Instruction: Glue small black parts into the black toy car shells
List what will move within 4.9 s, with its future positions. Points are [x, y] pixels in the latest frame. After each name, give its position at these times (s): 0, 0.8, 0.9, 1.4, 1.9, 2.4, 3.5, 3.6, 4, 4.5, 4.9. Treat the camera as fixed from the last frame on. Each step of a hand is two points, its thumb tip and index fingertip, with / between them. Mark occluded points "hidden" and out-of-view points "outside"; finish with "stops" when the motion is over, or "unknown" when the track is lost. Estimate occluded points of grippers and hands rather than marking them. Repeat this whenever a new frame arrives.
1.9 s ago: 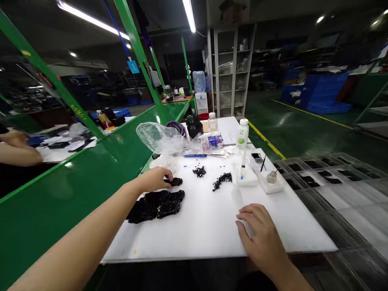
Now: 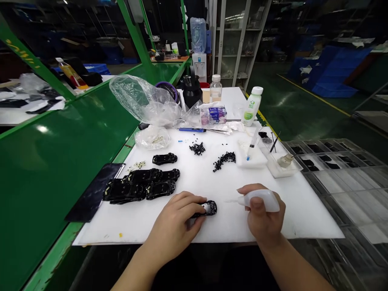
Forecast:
white glue squeeze bottle: [261, 200] [243, 198] [243, 197] [244, 197] [243, 196] [243, 196] [244, 195] [244, 196] [245, 195] [250, 204] [245, 204]
right hand: [249, 198]/[240, 197] [227, 195]/[225, 196] [226, 195]/[225, 196] [228, 194]/[225, 196] [228, 193]/[226, 196] [227, 194]/[226, 196] [230, 191]/[226, 194] [230, 190]/[226, 194] [231, 190]/[226, 194] [234, 201]/[230, 205] [229, 201]/[226, 207]

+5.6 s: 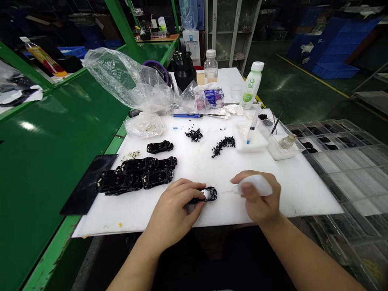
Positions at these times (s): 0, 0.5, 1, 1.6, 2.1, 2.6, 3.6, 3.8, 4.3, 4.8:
black toy car shell: [204, 195] [200, 196] [200, 196] [200, 196] [200, 208] [200, 209] [201, 207] [201, 207] [203, 206] [197, 207]
white glue squeeze bottle: [255, 186] [263, 158] [253, 170] stops
small black plastic part: hidden [211, 156] [207, 164] [202, 174] hidden hidden hidden hidden hidden hidden
left hand: [202, 201]/[206, 201] [208, 162]/[210, 162] [208, 160]/[210, 163] [199, 173]/[198, 173] [162, 207]/[169, 205] [161, 205]/[165, 206] [189, 212]/[195, 211] [192, 214]/[199, 213] [200, 202]/[203, 204] [184, 203]/[187, 204]
right hand: [241, 181]/[233, 185] [262, 162]/[260, 151] [275, 189]/[280, 181] [219, 203]/[209, 187] [219, 211]/[207, 197] [217, 212]/[206, 196] [217, 214]/[206, 197] [217, 214]/[207, 199] [216, 213]/[207, 197] [216, 214]/[208, 195]

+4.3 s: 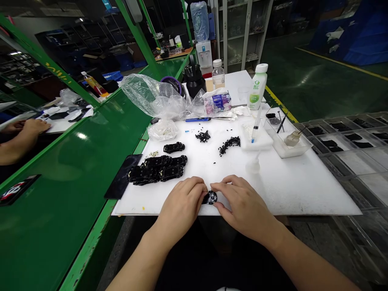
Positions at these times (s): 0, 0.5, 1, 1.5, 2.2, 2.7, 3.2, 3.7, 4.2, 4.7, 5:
left hand: [204, 192]/[207, 195] [190, 191]/[193, 193] [204, 188]/[208, 191] [196, 208]/[201, 211] [192, 193]/[196, 195] [193, 195]/[197, 195] [194, 196]/[198, 195] [187, 199]/[195, 192] [192, 207]/[197, 196] [194, 208]/[197, 196] [198, 212]/[197, 196]
right hand: [218, 203]/[210, 188] [218, 204]/[210, 187] [217, 206]/[213, 186] [216, 188]/[213, 188] [213, 203]/[204, 195] stops

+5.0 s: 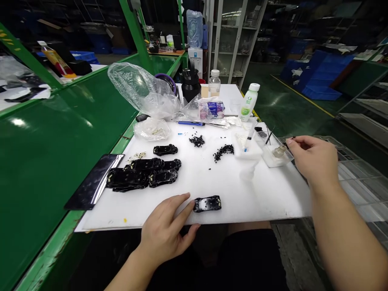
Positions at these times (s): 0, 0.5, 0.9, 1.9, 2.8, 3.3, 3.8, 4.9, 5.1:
thin needle applicator tool: [289, 141] [255, 165] [212, 196] [216, 196] [212, 197] [210, 196] [360, 137] hidden hidden
left hand: [193, 221]/[194, 204] [193, 221]/[193, 203] [193, 222]/[193, 203] [190, 210]/[197, 203] [193, 215]/[199, 202] [193, 213]/[199, 202] [191, 211]/[197, 200] [193, 213]/[200, 203] [195, 215]/[200, 206]

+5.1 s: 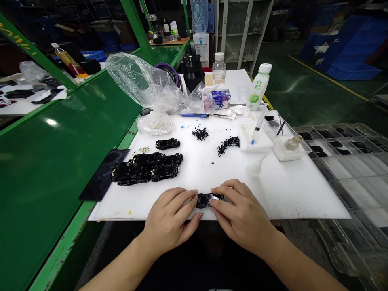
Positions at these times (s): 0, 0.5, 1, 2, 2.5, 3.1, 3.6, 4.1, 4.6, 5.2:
black toy car shell: [209, 200] [209, 201] [209, 201] [209, 200] [209, 200] [210, 200] [219, 197] [222, 202] [218, 204] [215, 207]
left hand: [196, 211]/[200, 202] [191, 204]/[198, 198] [190, 208]/[199, 200] [191, 134]/[193, 134] [193, 131]/[192, 137] [179, 198]/[183, 195] [183, 194]/[187, 196] [186, 199]/[188, 198] [191, 192]/[195, 191] [200, 193]/[200, 191]
right hand: [216, 207]/[208, 204] [216, 207]/[209, 204] [216, 207]/[209, 205] [219, 210]/[207, 205] [219, 209]/[208, 205] [220, 207]/[211, 200] [228, 204]/[224, 195] [232, 212]/[231, 200] [229, 217]/[227, 208] [224, 222]/[221, 214]

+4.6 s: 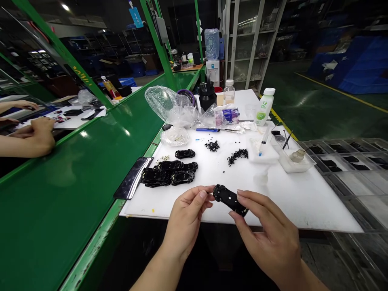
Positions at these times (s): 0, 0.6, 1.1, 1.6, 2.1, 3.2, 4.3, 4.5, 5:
black toy car shell: [230, 200] [228, 203] [226, 201] [226, 201] [224, 203] [221, 198] [235, 204] [236, 207] [236, 208]
thin needle applicator tool: hidden hidden hidden hidden hidden hidden [243, 233] [234, 234] [231, 233]
left hand: [209, 190]/[211, 190] [215, 191]/[215, 191] [212, 189]/[213, 189] [212, 189]/[213, 190] [210, 189]/[210, 191] [211, 187]/[206, 185] [223, 194]/[217, 194] [223, 195]/[218, 196] [223, 197]/[218, 198]
right hand: [239, 212]/[238, 200] [235, 217]/[233, 205] [232, 212]/[232, 203] [231, 214]/[231, 203] [226, 215]/[228, 206] unknown

